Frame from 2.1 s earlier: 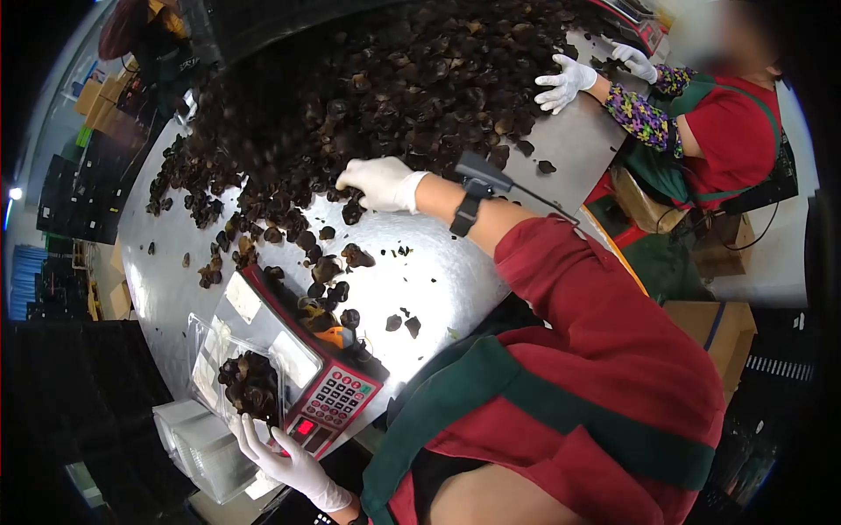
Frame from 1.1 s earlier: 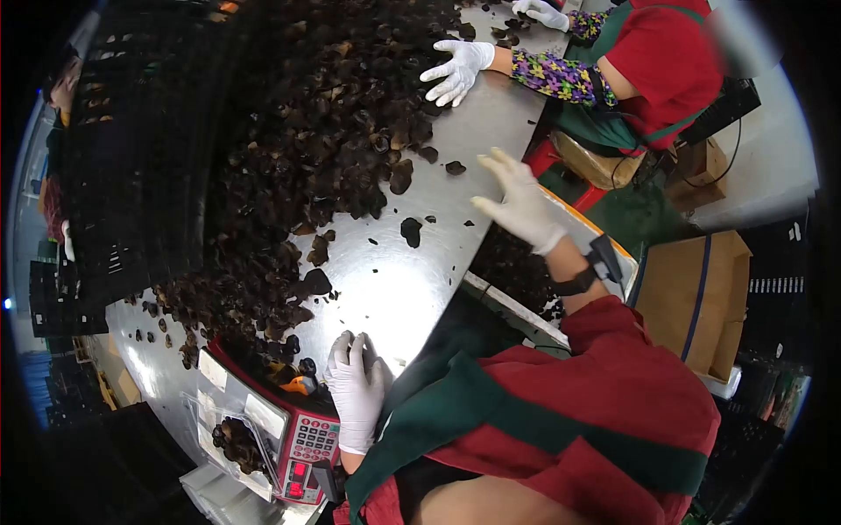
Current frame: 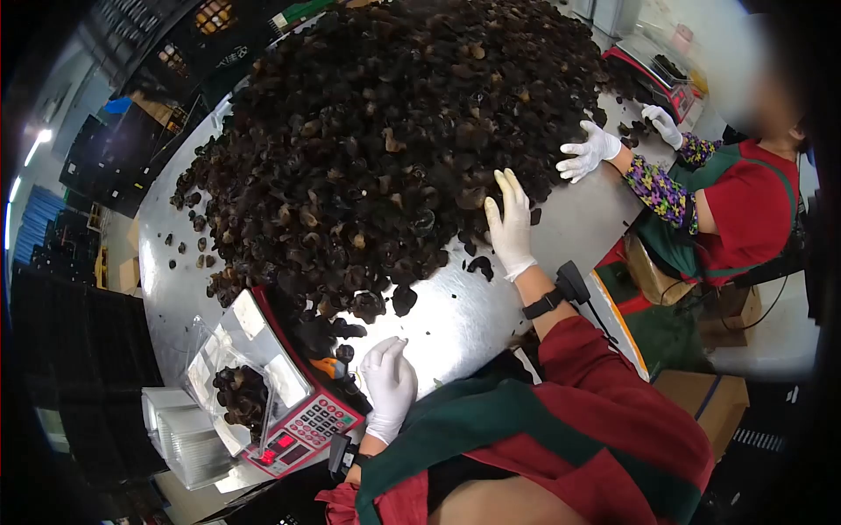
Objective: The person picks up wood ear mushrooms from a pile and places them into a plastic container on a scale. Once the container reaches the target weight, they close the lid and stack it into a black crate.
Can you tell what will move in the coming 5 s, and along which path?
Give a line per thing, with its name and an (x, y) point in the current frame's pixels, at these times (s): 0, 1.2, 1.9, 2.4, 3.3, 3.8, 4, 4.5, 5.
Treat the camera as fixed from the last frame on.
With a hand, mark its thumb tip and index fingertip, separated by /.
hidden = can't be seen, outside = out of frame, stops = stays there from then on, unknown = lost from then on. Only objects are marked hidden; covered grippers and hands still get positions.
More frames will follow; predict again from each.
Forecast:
dark brown wood ear mushroom: hidden (392, 193) (405, 352) (437, 353) hidden hidden hidden hidden hidden
left hand: (400, 363)/(404, 343) (394, 381)/(396, 363) (399, 345)/(392, 333) (427, 352)/(420, 331) (403, 367)/(394, 342) (409, 365)/(409, 346) (405, 363)/(406, 344) stops
right hand: (487, 200)/(499, 173) (385, 196)/(380, 191) (410, 343)/(399, 342) (447, 349)/(438, 340) (447, 167)/(439, 155) (485, 137)/(477, 147) (457, 133)/(453, 120) (445, 121)/(441, 116) (430, 115)/(432, 113)

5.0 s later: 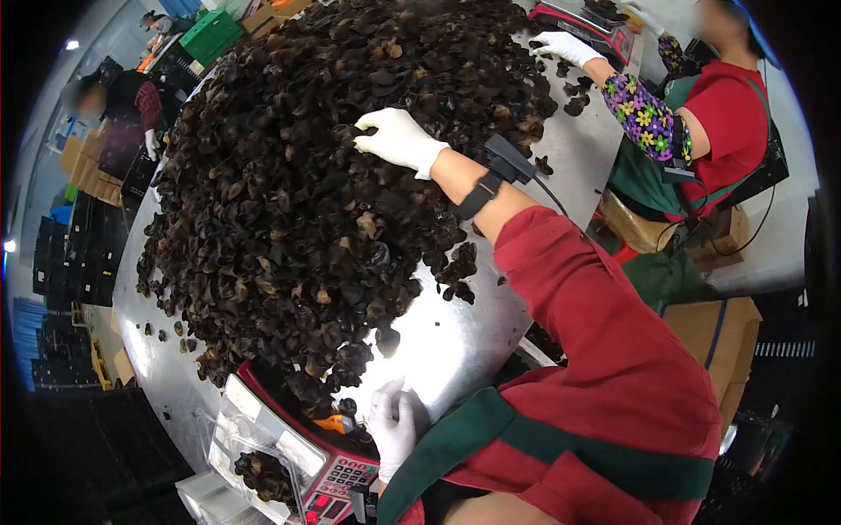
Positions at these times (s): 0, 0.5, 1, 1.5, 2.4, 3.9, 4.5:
small dark wood ear mushroom: (361, 134) (560, 231) hidden hidden hidden hidden hidden
tan wood ear mushroom: hidden hidden hidden hidden hidden (508, 123) (597, 248)
right hand: (357, 139)/(359, 135) (563, 245)/(553, 241) (481, 168)/(475, 159) (453, 127)/(440, 118) (441, 150)/(442, 154) (503, 132)/(499, 121) (616, 243)/(602, 235)

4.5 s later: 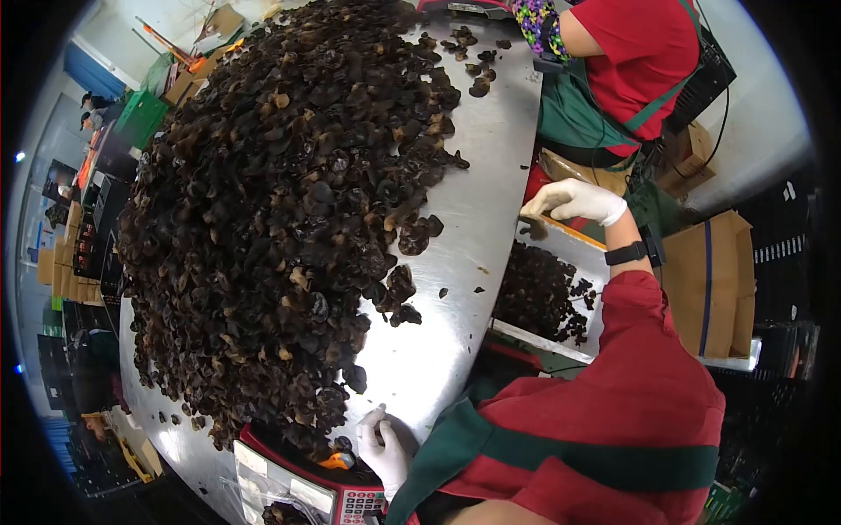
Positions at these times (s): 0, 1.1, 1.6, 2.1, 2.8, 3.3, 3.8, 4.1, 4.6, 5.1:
left hand: (383, 425)/(383, 411) (383, 426)/(382, 414) (384, 426)/(383, 415) (384, 427)/(384, 416) (388, 429)/(388, 417) (394, 432)/(390, 421) (401, 431)/(399, 421) (405, 444)/(398, 433) (410, 447)/(401, 439) (412, 447)/(406, 440)
right hand: (553, 217)/(535, 213) (418, 152)/(411, 150) (396, 226)/(391, 224) (406, 248)/(405, 242) (411, 228)/(409, 222) (369, 222)/(369, 218) (322, 374)/(293, 361) (358, 385)/(347, 379) (315, 427)/(296, 426) (303, 409)/(281, 398)

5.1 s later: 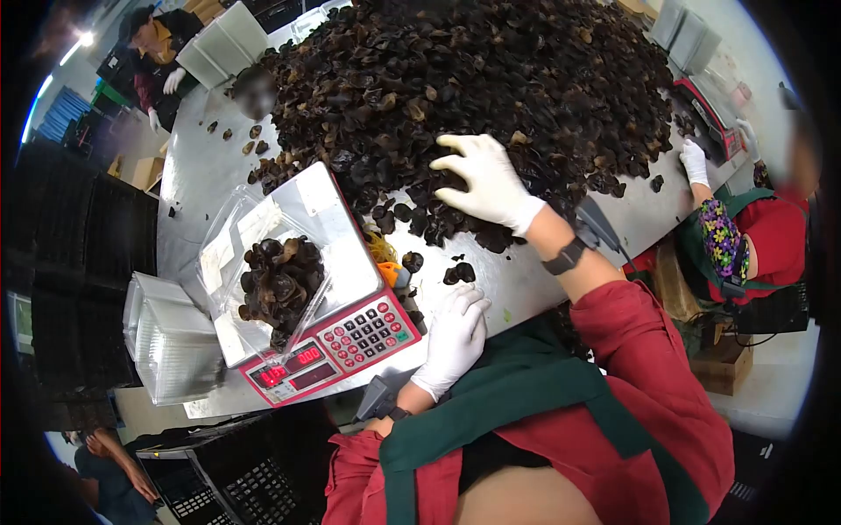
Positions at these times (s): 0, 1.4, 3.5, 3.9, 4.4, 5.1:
dark curled wood ear mushroom: hidden hidden (510, 282) (505, 291) (495, 295) (501, 303)
left hand: (479, 317)/(487, 303) (478, 315)/(481, 306) (477, 310)/(481, 282) (483, 309)/(477, 271) (476, 308)/(475, 274) (479, 304)/(479, 286)
right hand: (443, 193)/(437, 166) (397, 149)/(384, 146) (497, 279)/(495, 268) (493, 292)/(492, 278) (487, 300)/(488, 288) (486, 300)/(483, 296)

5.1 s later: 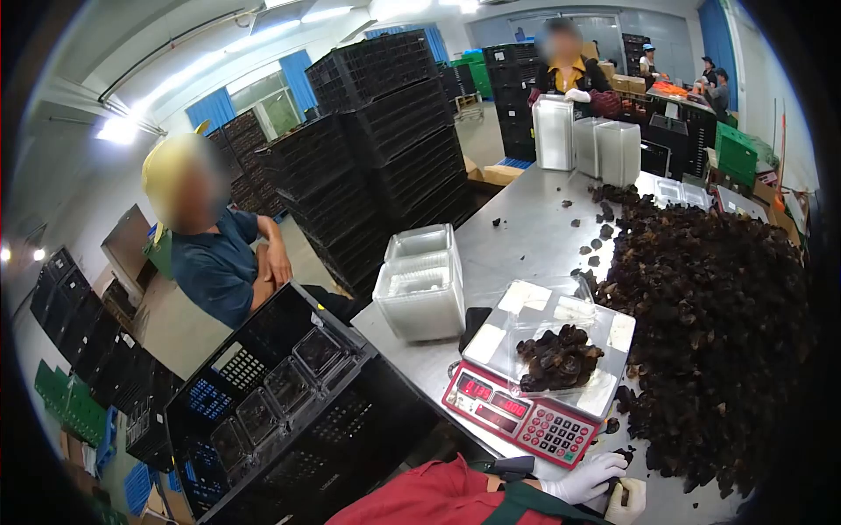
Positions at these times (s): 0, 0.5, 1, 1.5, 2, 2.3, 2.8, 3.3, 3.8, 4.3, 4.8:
dark curled wood ear mushroom: (620, 493) (618, 495) (615, 490) (612, 485) (608, 479) (606, 480) (606, 483) (609, 490) (610, 486) (599, 442) (537, 352)
left hand: (607, 484)/(622, 473) (603, 487)/(614, 477) (612, 484)/(614, 478) (603, 483)/(615, 474) (602, 481)/(617, 475) (599, 485)/(616, 477) (597, 487)/(615, 481) (601, 485)/(611, 478) (602, 486)/(616, 477) (587, 440)/(608, 434) (528, 352)/(542, 339)

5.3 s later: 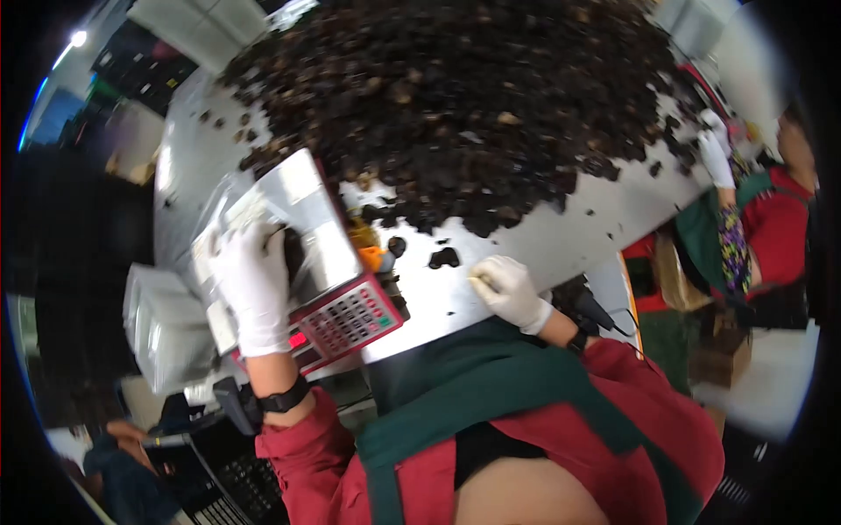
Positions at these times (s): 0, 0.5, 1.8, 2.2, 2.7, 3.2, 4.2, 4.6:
left hand: (274, 231)/(271, 231) (270, 243)/(274, 224) (476, 309)/(491, 296) (470, 313)/(487, 299) (475, 312)/(487, 300) (474, 310)/(478, 306) (470, 309)/(489, 299) (470, 309)/(487, 300)
right hand: (472, 281)/(478, 280) (480, 272)/(484, 269) (564, 221)/(567, 203) (454, 180)/(448, 162) (501, 191)/(502, 176) (509, 181)/(512, 168) (505, 158)/(494, 138) (485, 163)/(482, 159)

